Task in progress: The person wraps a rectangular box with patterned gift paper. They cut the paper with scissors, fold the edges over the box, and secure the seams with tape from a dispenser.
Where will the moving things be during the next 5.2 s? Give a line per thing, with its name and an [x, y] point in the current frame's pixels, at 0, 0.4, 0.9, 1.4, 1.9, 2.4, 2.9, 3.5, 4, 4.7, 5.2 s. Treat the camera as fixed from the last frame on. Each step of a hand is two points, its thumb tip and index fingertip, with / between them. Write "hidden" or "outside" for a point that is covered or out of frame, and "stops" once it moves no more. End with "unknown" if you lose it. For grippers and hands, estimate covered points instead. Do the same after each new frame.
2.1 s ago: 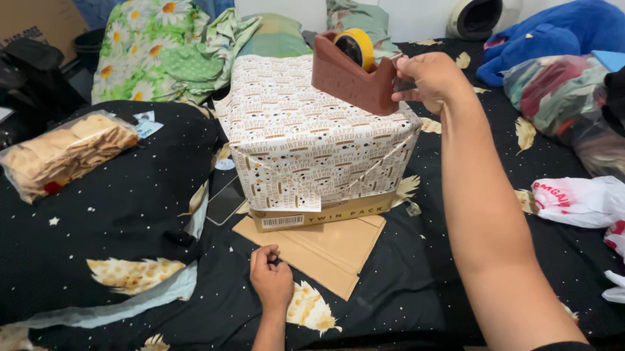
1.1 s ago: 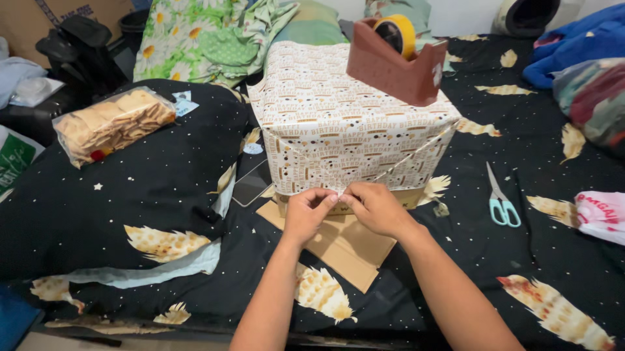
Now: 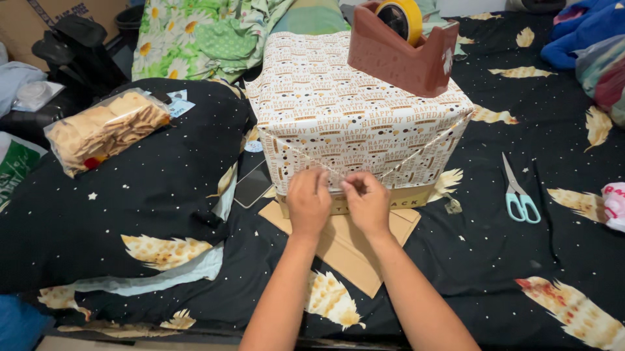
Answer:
brown tape dispenser with yellow roll: [401, 51] [401, 51] [401, 51] [401, 51] [401, 51] [396, 37] [397, 48] stops
piece of clear tape: hidden hidden hidden hidden hidden hidden hidden [374, 220] [331, 214] [318, 196] [320, 193]
left hand: [324, 175]/[322, 175] [329, 182]/[323, 176] [337, 175]/[325, 176] [335, 178]/[328, 178] [346, 159]/[336, 148] [294, 162]/[294, 142] [300, 207]/[304, 189] [371, 229]/[370, 214] [324, 217]/[322, 215] [310, 194]/[307, 193] [310, 192]/[301, 199]
right hand: [344, 184]/[347, 180] [346, 185]/[357, 183] [347, 182]/[364, 188] [350, 193]/[370, 208] [472, 14]/[470, 32] [421, 11]/[423, 16] [452, 17]/[446, 26] [377, 221]/[385, 220] [338, 222]/[340, 208] [323, 193]/[330, 191] [326, 190]/[345, 193]

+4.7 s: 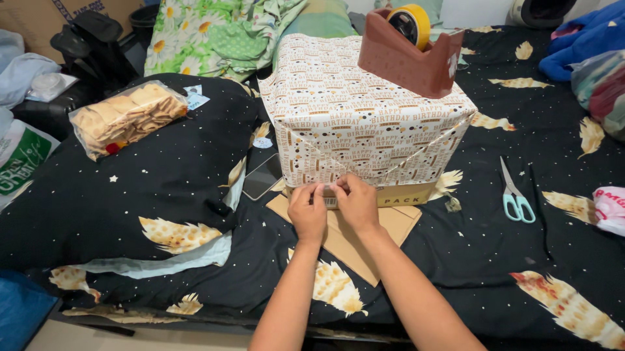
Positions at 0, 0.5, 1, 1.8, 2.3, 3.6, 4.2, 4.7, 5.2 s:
box wrapped in patterned gift paper: [365, 119] [365, 119] [365, 119] [362, 121] [354, 95] [343, 32] [368, 56] [390, 70] [390, 70]
brown tape dispenser with yellow roll: [409, 54] [409, 54] [409, 54] [409, 54] [409, 54] [409, 54] [409, 54] [409, 54] [439, 19]
left hand: [320, 186]/[318, 185] [321, 184]/[312, 191] [304, 180]/[274, 178] [294, 187]/[283, 178] [262, 190]/[271, 191] [283, 70]/[280, 90] [345, 97]/[321, 122] [463, 99]/[454, 139] outside/[386, 13]
right hand: [333, 186]/[339, 185] [336, 184]/[354, 187] [380, 189]/[395, 197] [410, 179]/[431, 168] [419, 185]/[438, 171] [496, 78]/[479, 102] [504, 48]/[491, 68] [452, 21]/[444, 48] outside/[489, 18]

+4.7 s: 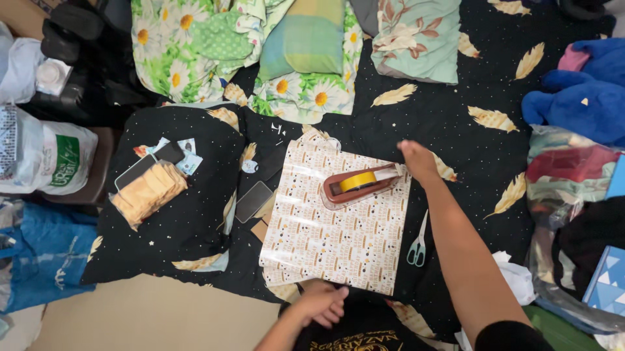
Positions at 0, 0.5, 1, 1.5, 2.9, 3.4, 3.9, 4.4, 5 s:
box wrapped in patterned gift paper: [337, 219] [337, 219] [337, 219] [337, 219] [337, 219] [337, 219] [337, 219] [332, 215] [327, 209]
brown tape dispenser with yellow roll: [361, 183] [371, 192] [376, 227] [371, 218] [362, 228] stops
left hand: [342, 285]/[338, 290] [336, 177]/[342, 174] [394, 180]/[397, 193] [315, 244]/[317, 243] [268, 262]/[265, 259] [285, 244]/[282, 239] [282, 269]/[285, 256] [286, 250]/[291, 244] [285, 249]/[291, 240]
right hand: [404, 145]/[397, 151] [430, 197]/[408, 186] [386, 269]/[383, 254] [375, 246]/[370, 245] [361, 316]/[363, 310] [348, 317]/[351, 309] [291, 302]/[298, 282] [283, 306]/[286, 279] [283, 281]/[286, 264]

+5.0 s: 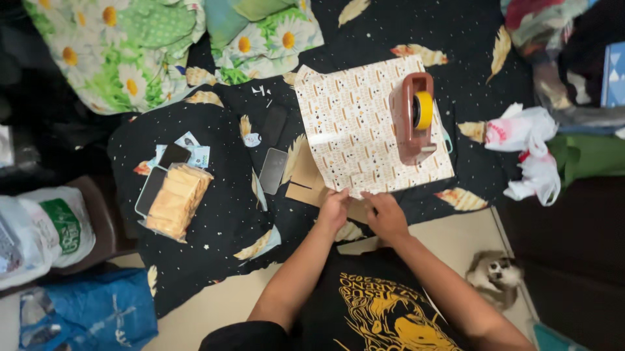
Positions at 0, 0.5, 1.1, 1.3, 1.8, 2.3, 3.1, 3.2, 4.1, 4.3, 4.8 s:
box wrapped in patterned gift paper: [372, 129] [370, 134] [373, 147] [373, 149] [371, 134] [371, 134] [368, 134] [369, 134] [373, 137] [374, 135] [373, 129]
brown tape dispenser with yellow roll: [415, 118] [415, 118] [415, 118] [415, 118] [423, 128] [436, 120] [421, 119] stops
left hand: [346, 189]/[347, 179] [317, 193]/[322, 177] [314, 103]/[314, 102] [310, 101]/[299, 102] [394, 209]/[397, 193] [394, 201]/[397, 185] [333, 206]/[331, 194] [330, 205]/[331, 196] [348, 214]/[333, 200] [348, 216]/[324, 203] [352, 207]/[347, 202]
right hand: [369, 209]/[364, 194] [374, 214]/[377, 207] [387, 248]/[386, 241] [415, 244]/[412, 241] [409, 167]/[432, 153] [437, 157]/[456, 140] [403, 214]/[397, 203] [390, 216]/[381, 202] [362, 209]/[357, 197] stops

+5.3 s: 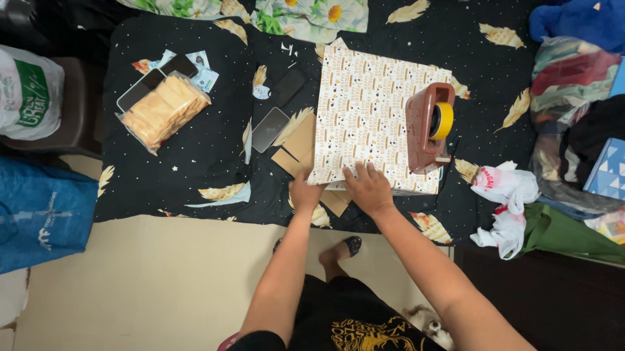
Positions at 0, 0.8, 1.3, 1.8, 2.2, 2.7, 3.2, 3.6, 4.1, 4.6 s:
left hand: [327, 179]/[313, 168] [320, 195]/[319, 193] [322, 193]/[321, 192] [323, 201]/[322, 191] [324, 195]/[321, 183] [317, 179]/[319, 176] [324, 194]/[320, 193] [336, 194]/[338, 178] [320, 201]/[324, 198] [319, 215]/[320, 215]
right hand: [345, 182]/[346, 168] [354, 182]/[343, 173] [346, 183]/[341, 173] [347, 182]/[338, 175] [344, 184]/[340, 180] [343, 183]/[336, 168] [346, 187]/[337, 170] [350, 187]/[336, 166] [353, 189]/[330, 166] [347, 186]/[338, 169]

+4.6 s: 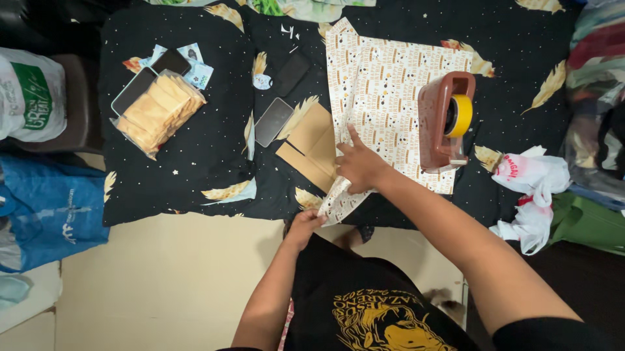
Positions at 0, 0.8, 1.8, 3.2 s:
left hand: [326, 217]/[327, 217] [332, 207]/[334, 195] [335, 187]/[336, 186] [327, 184]/[333, 178]
right hand: [354, 194]/[344, 175] [356, 196]/[342, 172] [380, 217]/[382, 213] [335, 188]/[340, 177]

